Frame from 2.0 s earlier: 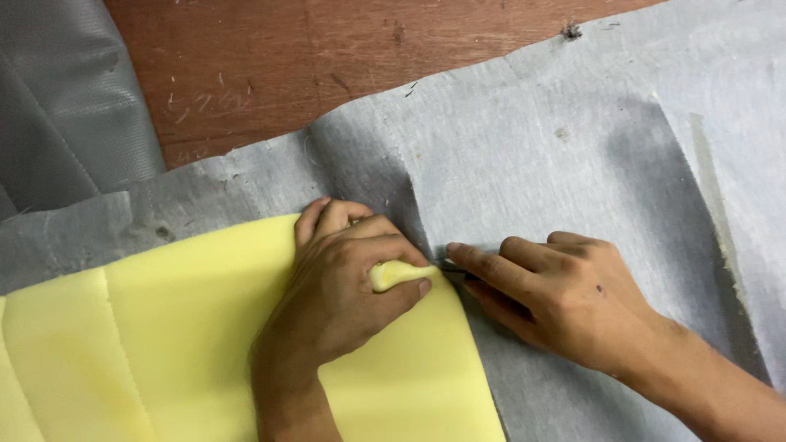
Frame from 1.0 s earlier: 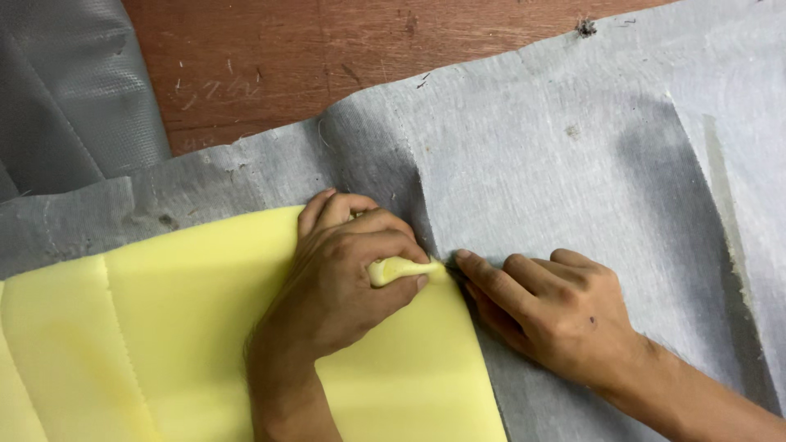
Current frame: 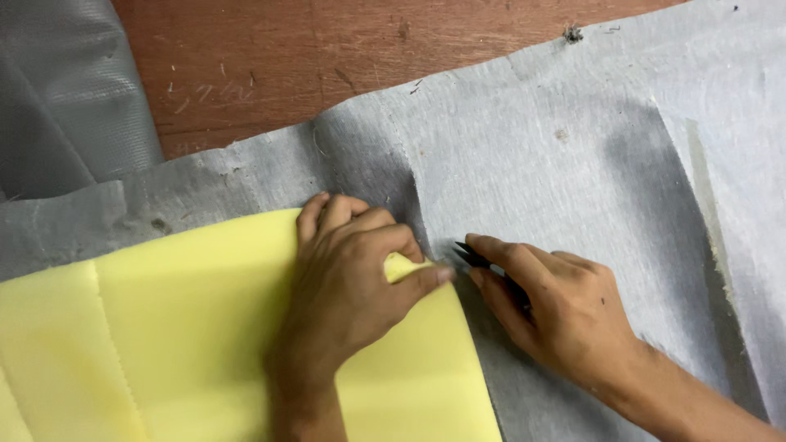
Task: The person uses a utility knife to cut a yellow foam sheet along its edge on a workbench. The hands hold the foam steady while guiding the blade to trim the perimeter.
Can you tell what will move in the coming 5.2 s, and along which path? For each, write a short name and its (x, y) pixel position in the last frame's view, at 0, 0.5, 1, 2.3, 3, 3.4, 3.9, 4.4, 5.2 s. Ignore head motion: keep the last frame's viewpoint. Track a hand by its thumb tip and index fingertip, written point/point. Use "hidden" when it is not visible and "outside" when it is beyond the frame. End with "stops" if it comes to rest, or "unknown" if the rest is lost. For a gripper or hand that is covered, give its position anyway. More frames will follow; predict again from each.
yellow foam sheet: (169, 346) (171, 346) (166, 349) (162, 349) (107, 411) (155, 403) (167, 398) outside outside
blue and black thread snips: (489, 266) (491, 266) (492, 262) (445, 189) (469, 401) (624, 368) (700, 386) (654, 376) outside
large light gray fabric sheet: (609, 196) (609, 196) (609, 196) (609, 196) (609, 196) outside outside outside outside
left hand: (446, 275)/(411, 263) (430, 268)/(427, 267) (430, 267)/(420, 264) (430, 292)/(381, 301) (416, 291)/(387, 303) outside outside outside outside
right hand: (481, 276)/(477, 244) (471, 270)/(480, 232) (474, 273)/(481, 225) (420, 195)/(439, 152) (440, 391)/(464, 357) (593, 361)/(636, 353) (670, 378)/(725, 366) (631, 363)/(676, 347) outside

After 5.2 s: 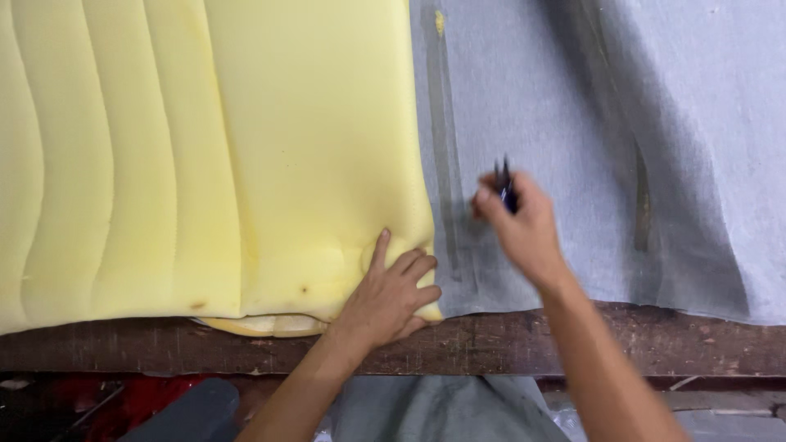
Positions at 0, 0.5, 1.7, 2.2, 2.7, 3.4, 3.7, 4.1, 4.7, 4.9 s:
yellow foam sheet: (196, 153) (210, 178) (240, 179) (246, 180) (244, 181) (246, 177) (247, 181) (245, 183) (244, 179) (249, 166)
blue and black thread snips: (506, 190) (493, 293) (481, 364) (460, 384) (455, 377) (455, 371) (453, 375) (452, 375) (454, 361) (470, 337)
left hand: (426, 326)/(431, 297) (438, 318)/(453, 308) (439, 341)/(447, 337) (441, 337)/(439, 331) (443, 346)/(441, 336) (446, 346)/(442, 334) (443, 353)/(433, 344) (443, 353)/(434, 342) (450, 344)/(444, 332) (461, 322)/(457, 312)
right hand: (485, 196)/(482, 185) (475, 295)/(472, 283) (464, 361)/(475, 343) (475, 369)/(442, 368) (470, 364)/(438, 367) (467, 361)/(439, 365) (465, 362)/(440, 366) (464, 362)/(441, 368) (467, 347)/(447, 351) (482, 326)/(463, 331)

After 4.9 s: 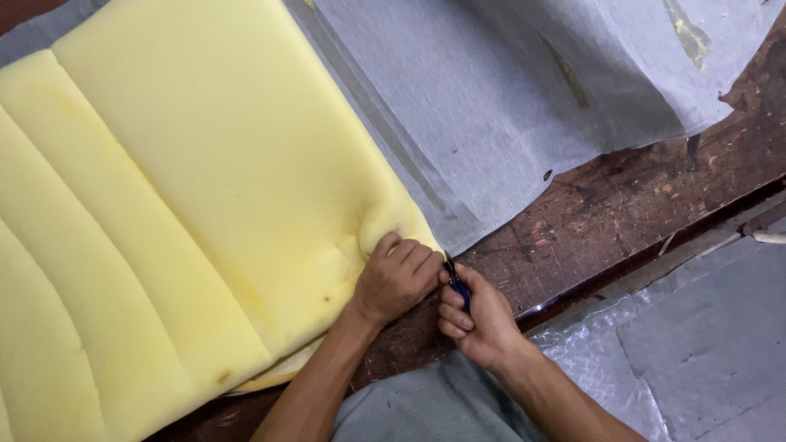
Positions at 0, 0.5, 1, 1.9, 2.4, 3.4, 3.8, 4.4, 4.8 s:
blue and black thread snips: (456, 282) (455, 284) (455, 291) (479, 270) (484, 249) (456, 276) (450, 267) stops
left hand: (442, 271)/(435, 263) (444, 269)/(436, 265) (435, 266)/(433, 257) (426, 252)/(425, 243) (427, 251)/(425, 233) (428, 262)/(428, 249) (433, 270)/(433, 256) stops
right hand: (461, 268)/(447, 280) (459, 268)/(446, 281) (463, 274)/(442, 287) (485, 252)/(460, 268) (456, 256)/(474, 255) (450, 285)/(459, 255) (446, 275)/(453, 249) (451, 273)/(459, 250) (445, 272)/(455, 247)

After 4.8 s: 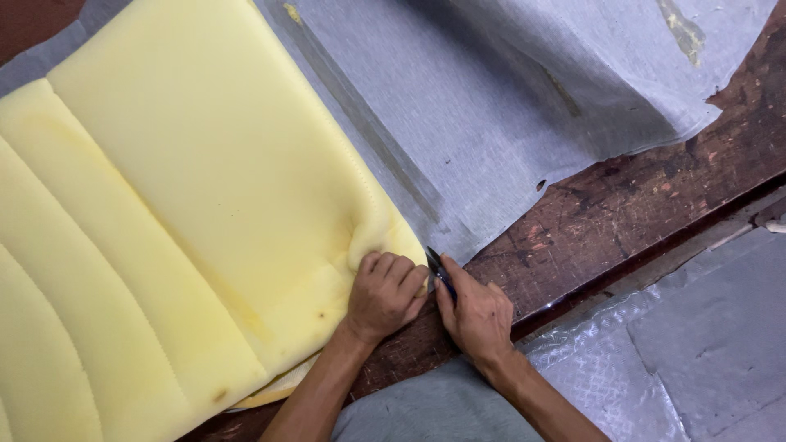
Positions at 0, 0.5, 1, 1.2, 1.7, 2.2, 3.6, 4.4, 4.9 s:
yellow foam sheet: (155, 228) (156, 224) (157, 230) (155, 232) (156, 233) (156, 230) (259, 180) (174, 193) (125, 232)
blue and black thread snips: (442, 275) (444, 274) (437, 274) (437, 279) (431, 263) (426, 259) (448, 238) (446, 222) (430, 261)
left hand: (426, 282)/(422, 270) (408, 262)/(402, 254) (424, 279)/(416, 269) (425, 283)/(420, 272) (424, 287)/(422, 276) (420, 286)/(416, 275) (413, 262)/(415, 237) (401, 257)/(398, 246) (399, 261)/(397, 253)
right hand: (437, 283)/(445, 257) (440, 284)/(447, 257) (433, 284)/(441, 256) (430, 285)/(438, 256) (427, 275)/(433, 243) (423, 268)/(428, 246) (439, 243)/(451, 217) (437, 234)/(449, 211) (425, 273)/(432, 242)

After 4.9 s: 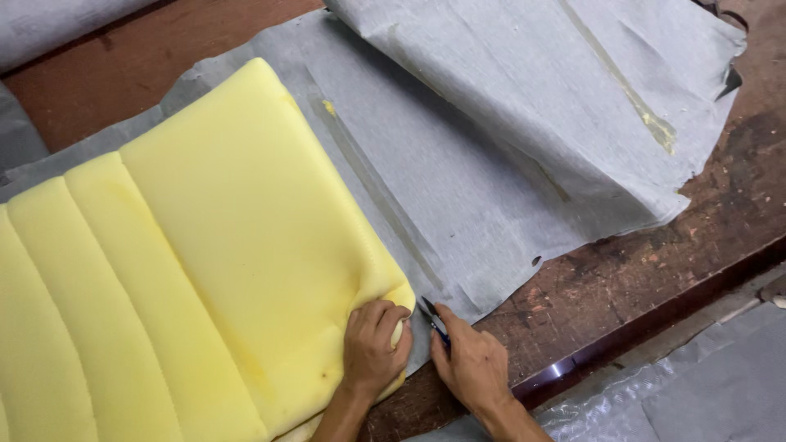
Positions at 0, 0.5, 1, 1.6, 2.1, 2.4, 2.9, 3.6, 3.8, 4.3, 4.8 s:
yellow foam sheet: (166, 295) (169, 298) (166, 290) (166, 301) (166, 310) (169, 307) (166, 306) (167, 314) (165, 312) (167, 314) (161, 312)
blue and black thread snips: (436, 322) (427, 312) (412, 297) (419, 315) (411, 302) (414, 305) (411, 307) (405, 300) (395, 287) (397, 293) (399, 299)
left hand: (407, 322)/(405, 314) (408, 326)/(406, 318) (411, 343)/(412, 334) (397, 338)/(396, 332) (420, 363)/(422, 351) (408, 346)/(398, 336) (383, 312)/(382, 289) (387, 328)/(385, 289) (388, 330)/(387, 293) (420, 289)/(390, 269) (360, 296)/(349, 252)
right hand: (432, 334)/(438, 304) (426, 323)/(432, 296) (415, 316)/(419, 283) (424, 340)/(431, 303) (423, 338)/(424, 296) (414, 328)/(424, 291) (413, 331)/(418, 289) (404, 316)/(410, 282) (395, 304)/(400, 270) (410, 317)/(403, 285) (404, 322)/(408, 290)

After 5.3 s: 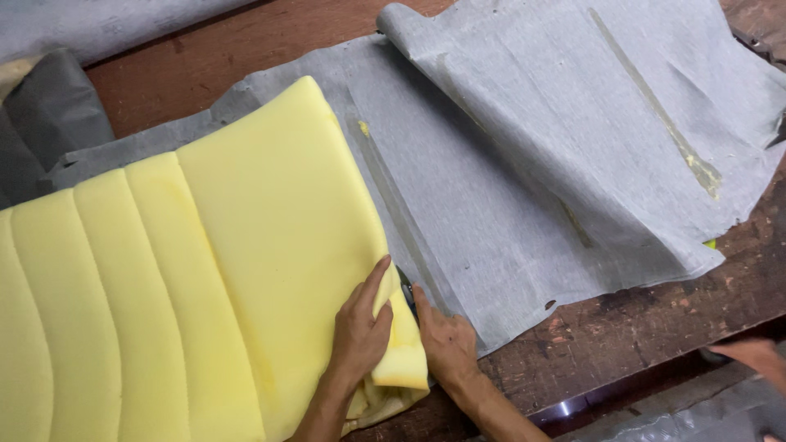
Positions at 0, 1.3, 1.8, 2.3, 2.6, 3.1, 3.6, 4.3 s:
yellow foam sheet: (196, 295) (192, 296) (192, 300) (201, 302) (228, 258) (272, 216) (295, 192) (203, 287)
blue and black thread snips: (408, 292) (390, 264) (387, 252) (383, 240) (388, 259) (387, 262) (416, 247) (470, 235)
left hand: (387, 301)/(385, 253) (339, 242)/(344, 215) (346, 252)/(342, 223) (350, 256)/(349, 229) (343, 248)/(355, 245) (361, 261)/(354, 240) (359, 265)/(356, 233) (391, 304)/(389, 296)
right hand: (416, 327)/(419, 286) (394, 289)/(401, 257) (396, 288)/(400, 251) (390, 277)/(393, 241) (402, 286)/(401, 254) (401, 285)/(399, 255) (419, 268)/(427, 239) (461, 249)/(472, 227)

